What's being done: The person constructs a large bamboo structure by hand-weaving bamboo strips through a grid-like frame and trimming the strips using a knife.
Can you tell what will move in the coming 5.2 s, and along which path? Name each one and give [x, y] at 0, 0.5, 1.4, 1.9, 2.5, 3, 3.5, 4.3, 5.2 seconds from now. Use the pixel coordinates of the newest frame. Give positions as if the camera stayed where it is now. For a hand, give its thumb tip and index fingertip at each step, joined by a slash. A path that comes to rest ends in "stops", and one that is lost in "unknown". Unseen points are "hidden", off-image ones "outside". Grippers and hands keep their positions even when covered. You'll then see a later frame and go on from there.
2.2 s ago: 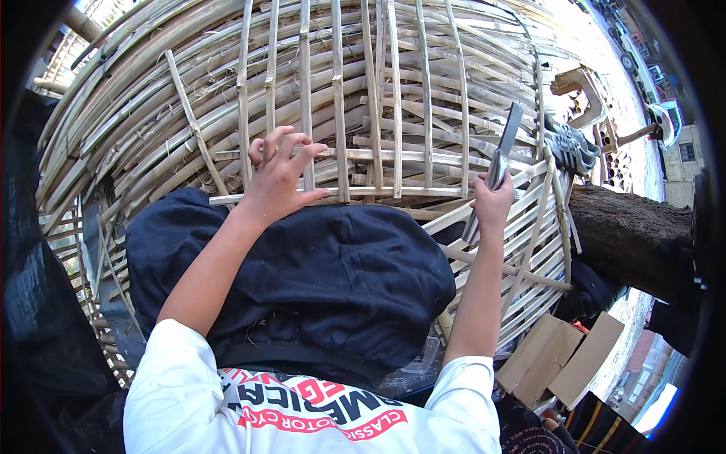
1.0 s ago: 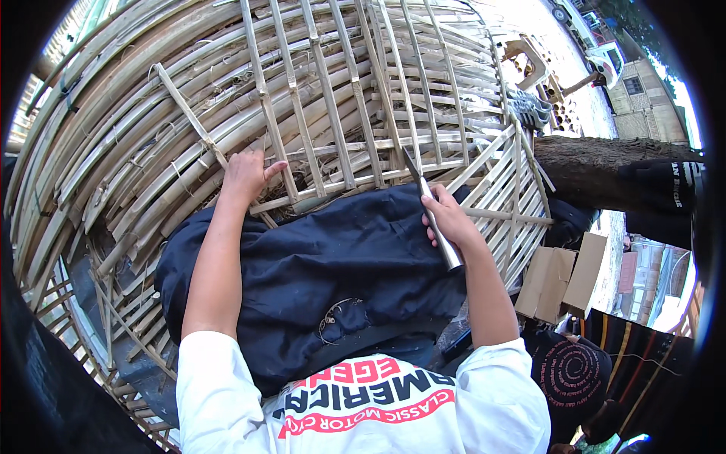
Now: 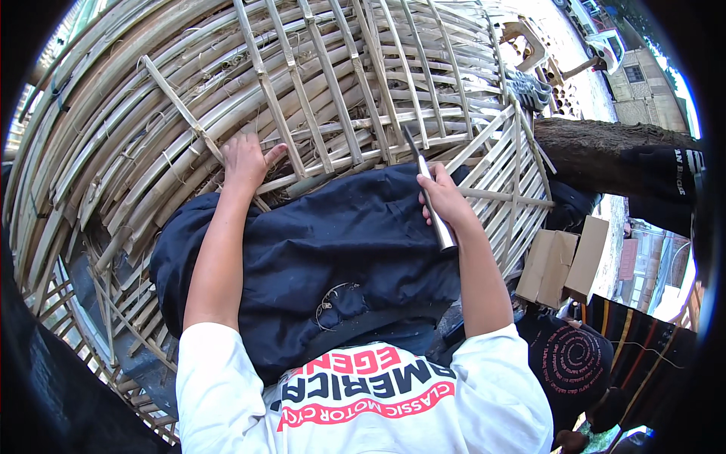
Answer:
metal-handled knife: [428, 182] [426, 181] [428, 179] [434, 177] [424, 189] [427, 187] [491, 142] [491, 139] [472, 132]
bamboo grid frame: [349, 54] [349, 58] [352, 65] [350, 71] [353, 83] [356, 91] [355, 81] [346, 73] [343, 71]
left hand: [287, 148]/[253, 144] [273, 150]/[248, 141] [269, 153]/[252, 147] [266, 152]/[249, 146] [269, 150]/[250, 145] [265, 150]/[246, 143] [265, 153]/[249, 145] [236, 148]/[234, 138] [233, 156]/[232, 137]
right hand: [419, 175]/[422, 178] [416, 182]/[422, 176] [417, 188]/[424, 178] [424, 185]/[434, 176] [416, 202]/[424, 187] [419, 194]/[426, 183] [481, 143]/[488, 141] [477, 139]/[479, 135] [462, 142]/[459, 135]

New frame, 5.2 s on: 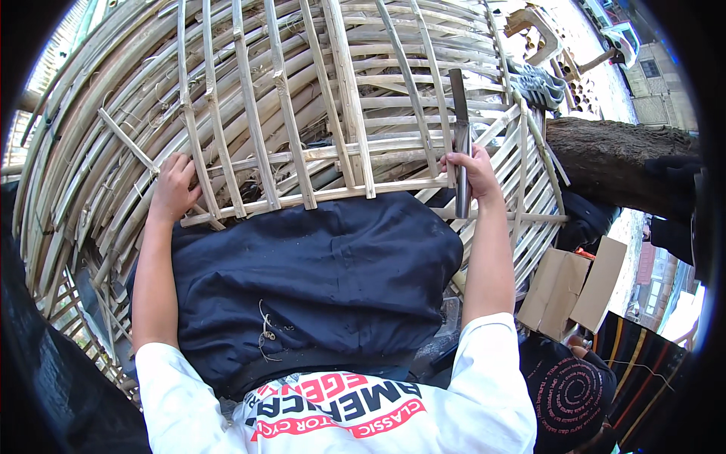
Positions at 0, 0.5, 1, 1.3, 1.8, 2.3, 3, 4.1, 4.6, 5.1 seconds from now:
metal-handled knife: [462, 141] [464, 161] [455, 170] [451, 174] [448, 179] [446, 181] [441, 183] [436, 179] [441, 185] [442, 185]
bamboo grid frame: [301, 82] [303, 81] [287, 81] [280, 84] [284, 86] [286, 87] [296, 97] [305, 117] [330, 109] [331, 108]
left hand: [198, 183]/[194, 165] [364, 215]/[375, 196] [398, 216]/[404, 205] [389, 225]/[390, 213] [385, 226]/[390, 212] [385, 230]/[384, 217] [376, 223]/[380, 217] [366, 228]/[374, 222] [363, 239]/[373, 229] [369, 240]/[372, 230]
right hand: [448, 155]/[447, 144] [448, 173]/[448, 159] [436, 180]/[437, 167] [431, 183]/[433, 169] [429, 187]/[430, 176] [427, 190]/[427, 179] [419, 193]/[420, 189] [414, 201]/[417, 175] [419, 211]/[421, 188] [420, 213]/[422, 189]

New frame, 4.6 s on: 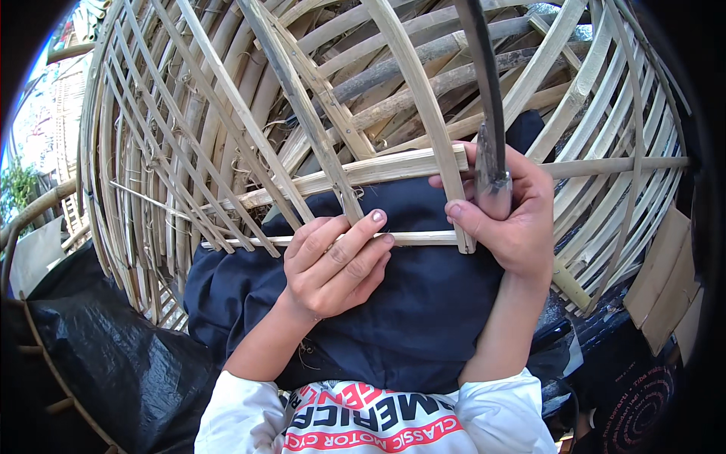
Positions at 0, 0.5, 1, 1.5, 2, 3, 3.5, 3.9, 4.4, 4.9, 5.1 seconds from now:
metal-handled knife: [490, 142] [492, 144] [485, 149] [484, 136] [483, 138] [497, 138] [499, 122] [518, 121] [511, 139] [509, 128] [508, 126]
bamboo grid frame: [233, 96] [232, 94] [227, 88] [209, 77] [199, 83] [208, 94] [223, 98] [209, 89] [221, 83] stops
left hand: [376, 249]/[382, 238] [382, 253]/[381, 239] [382, 248]/[380, 235] [324, 187]/[298, 160] [341, 175]/[329, 186] [352, 191]/[332, 181] [355, 282]/[327, 261] [215, 213]/[191, 209] [213, 198]/[200, 195] [218, 200]/[205, 199] [206, 192]/[191, 193]
right hand: [449, 205]/[452, 154] [450, 211]/[453, 159] [449, 208]/[449, 163] [450, 199]/[450, 153] [449, 199]/[449, 153] [452, 185]/[458, 144] [459, 166]/[461, 131] [484, 149]/[486, 112] [483, 161]/[487, 138] [487, 154]/[485, 129] [486, 155]/[484, 129]

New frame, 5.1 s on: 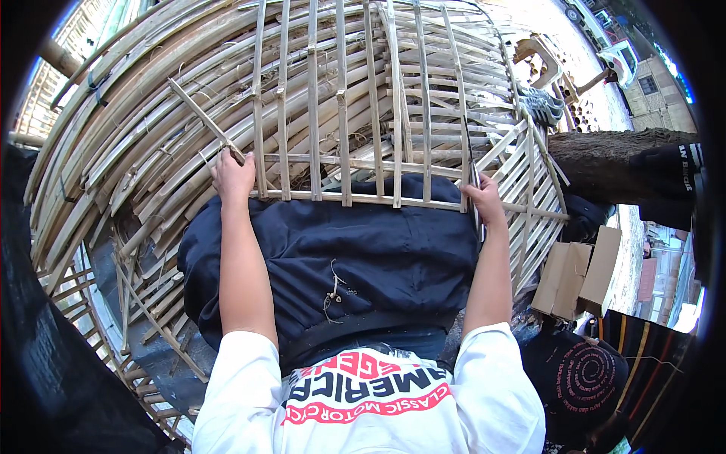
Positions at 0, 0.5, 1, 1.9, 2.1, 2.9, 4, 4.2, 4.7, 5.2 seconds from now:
metal-handled knife: [474, 176] [472, 176] [473, 179] [489, 142] [486, 142] [482, 147] [468, 149] [462, 146] [452, 141] [453, 141]
bamboo grid frame: [361, 91] [363, 91] [359, 95] [375, 70] [373, 71] [356, 78] [352, 97] [350, 96] [350, 86] [350, 85]
left hand: [251, 154]/[227, 149] [243, 147]/[228, 149] [261, 174]/[258, 187] [268, 161]/[270, 137] [266, 160]/[266, 145] [224, 33]/[220, 18] [249, 91]/[253, 57] [248, 189]/[241, 150] [237, 186]/[233, 159] [241, 178]/[236, 169]
right hand: [463, 187]/[461, 178] [461, 190]/[461, 180] [459, 186]/[461, 180] [483, 151]/[483, 147] [481, 152]/[480, 146] [475, 160]/[477, 153] [458, 159]/[460, 154] [454, 155]/[454, 149] [445, 152]/[444, 147] [444, 149]/[446, 148]

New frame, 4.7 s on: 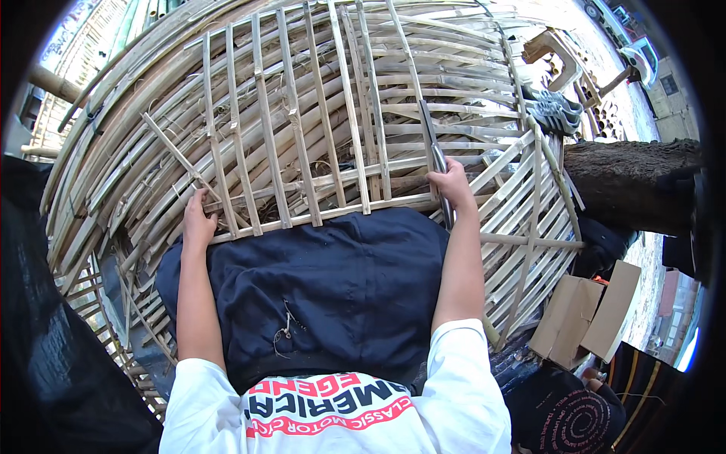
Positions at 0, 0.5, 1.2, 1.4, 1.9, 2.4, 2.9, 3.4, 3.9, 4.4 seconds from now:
metal-handled knife: [438, 161] [439, 161] [437, 160] [436, 161] [438, 161] [438, 162] [436, 160] [437, 160] [440, 160] [462, 159]
left hand: [211, 216]/[205, 190] [213, 209]/[208, 200] [212, 209]/[208, 197] [209, 205]/[206, 194] [212, 204]/[205, 193] [211, 207]/[195, 193] [214, 214]/[196, 206] [212, 201]/[200, 205] [231, 199]/[204, 203] [220, 198]/[188, 208]
right hand: [428, 175]/[429, 169] [428, 171]/[431, 169] [427, 175]/[428, 164] [426, 177]/[428, 165] [427, 171]/[430, 168] [427, 170]/[430, 169] [426, 170]/[430, 168] [426, 170]/[431, 168] [428, 171]/[431, 169] [446, 167]/[449, 158]

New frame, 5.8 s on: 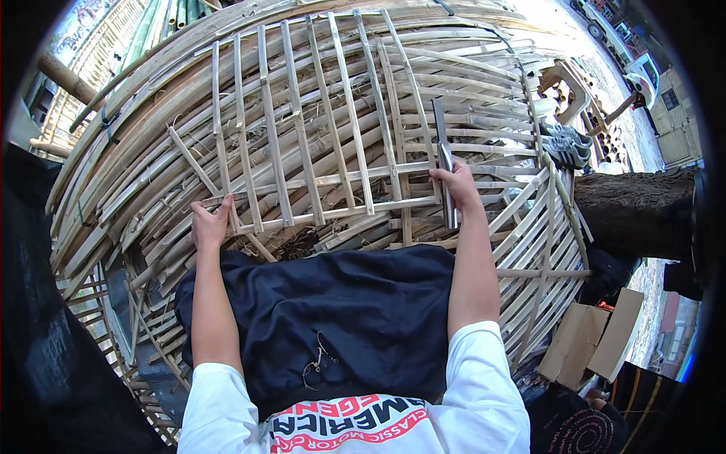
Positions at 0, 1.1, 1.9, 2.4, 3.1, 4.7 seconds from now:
metal-handled knife: [445, 162] [475, 166] [472, 171] [457, 165] [451, 165] [433, 194]
bamboo grid frame: [315, 113] [337, 112] [332, 122] [332, 115] stops
left hand: [231, 196]/[199, 205] [239, 187]/[204, 197] [247, 190]/[205, 192] [385, 231]/[383, 166] [382, 227]/[378, 157] [378, 218]/[384, 158]
right hand: [431, 172]/[432, 168] [460, 170]/[463, 162] [458, 172]/[463, 168] [441, 172]/[447, 168] [438, 174]/[444, 170] [433, 224]/[437, 202]

